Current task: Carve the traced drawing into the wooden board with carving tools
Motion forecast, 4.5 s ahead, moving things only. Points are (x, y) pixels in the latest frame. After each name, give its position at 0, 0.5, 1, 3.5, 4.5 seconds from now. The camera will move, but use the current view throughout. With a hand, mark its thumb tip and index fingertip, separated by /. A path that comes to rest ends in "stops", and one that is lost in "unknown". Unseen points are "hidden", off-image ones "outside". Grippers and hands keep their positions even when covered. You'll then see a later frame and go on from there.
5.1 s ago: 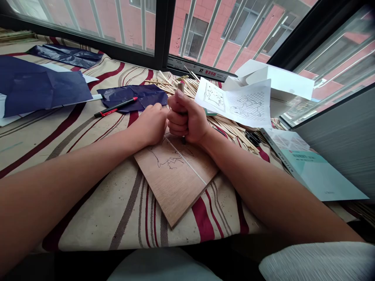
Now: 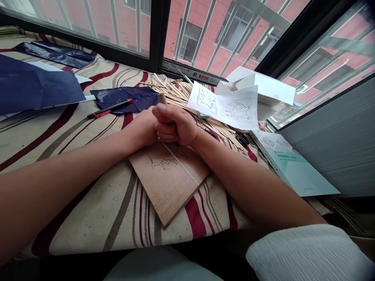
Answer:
wooden-handled carving chisel: (167, 119) (179, 116) (185, 117) (182, 116) (176, 117)
right hand: (152, 105)/(169, 122) (168, 88)/(178, 114) (171, 92)/(188, 119) (173, 84)/(183, 116) (163, 90)/(176, 117)

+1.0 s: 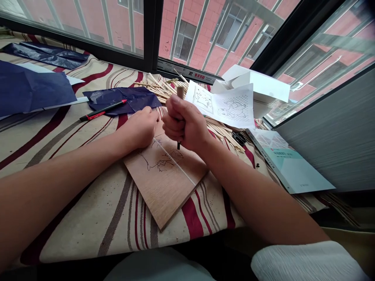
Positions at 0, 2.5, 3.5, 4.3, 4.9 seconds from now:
wooden-handled carving chisel: (179, 117) (176, 116) (171, 117) (170, 122) (187, 112)
right hand: (163, 93)/(182, 119) (166, 84)/(177, 116) (156, 90)/(170, 117) (158, 95)/(170, 117) (182, 81)/(187, 105)

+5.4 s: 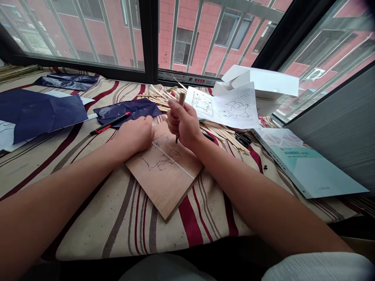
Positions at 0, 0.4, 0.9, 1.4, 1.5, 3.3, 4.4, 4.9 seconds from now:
wooden-handled carving chisel: (179, 116) (202, 105) (197, 118) (174, 122) (175, 121) (168, 121) (169, 122) (160, 125)
left hand: (152, 128)/(148, 127) (165, 142)/(171, 143) (151, 121)/(153, 115) (154, 129)/(156, 125) (154, 130)/(156, 127) (153, 132)/(154, 136) (153, 131)/(151, 135) unknown
right hand: (163, 95)/(176, 114) (192, 79)/(201, 104) (186, 105)/(191, 115) (161, 93)/(172, 116) (159, 96)/(171, 115) (149, 99)/(168, 121) (149, 96)/(166, 116) (131, 112)/(154, 128)

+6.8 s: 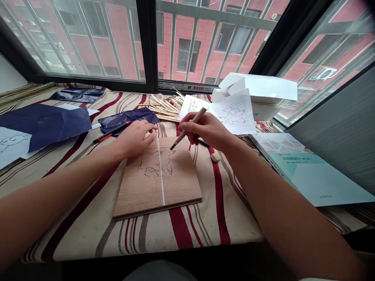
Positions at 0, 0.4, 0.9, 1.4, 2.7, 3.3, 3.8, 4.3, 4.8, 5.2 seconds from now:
wooden board with traced drawing: (159, 173) (156, 175) (152, 178) stops
wooden-handled carving chisel: (189, 128) (196, 141) (192, 140) (192, 140) (192, 140) (192, 140) (192, 140) (192, 140) (192, 140) (194, 136)
white and green sanding block: hidden hidden (194, 127) (186, 114) (172, 162) (182, 139) (175, 160) (168, 159) (197, 128) (192, 133)
left hand: (156, 134)/(157, 131) (159, 143)/(161, 141) (157, 143)/(160, 142) (157, 143)/(161, 142) (158, 143)/(162, 142) (159, 144)/(161, 144) stops
right hand: (178, 124)/(181, 131) (194, 143)/(183, 138) (211, 130)/(207, 130) (188, 119)/(191, 112) (185, 161)/(171, 159) (194, 145)/(182, 138) (190, 159)/(175, 156) (185, 157)/(170, 156) (207, 131)/(203, 121) (198, 141)/(192, 133)

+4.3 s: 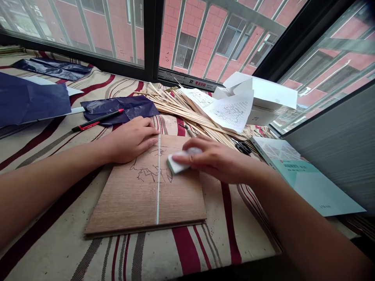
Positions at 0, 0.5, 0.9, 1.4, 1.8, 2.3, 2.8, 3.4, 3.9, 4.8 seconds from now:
wooden-handled carving chisel: (190, 133) (190, 133) (200, 134) (219, 134) (191, 152) (186, 155) (190, 157) (194, 143) stops
white and green sanding block: (181, 162) (210, 125) (206, 131) stops
thin black-handled carving tool: (207, 140) (207, 140) (207, 140) (207, 140) (207, 140) (207, 140) (207, 140) (200, 135) (221, 132) (190, 160)
left hand: (160, 140)/(159, 140) (160, 140)/(159, 140) (159, 141)/(157, 141) (158, 143)/(153, 143) (157, 144)/(153, 142) (150, 150)/(143, 152) (142, 154)/(142, 152) (144, 149)/(142, 153) (141, 145)/(139, 151) (147, 145)/(150, 143)
right hand: (190, 158)/(172, 155) (213, 130)/(208, 119) (202, 140)/(196, 131) (213, 128)/(214, 124) (203, 149)/(190, 149) (199, 160)/(180, 154) (201, 164)/(181, 155) (204, 137)/(198, 134) (224, 135)/(210, 131) (209, 168)/(189, 161)

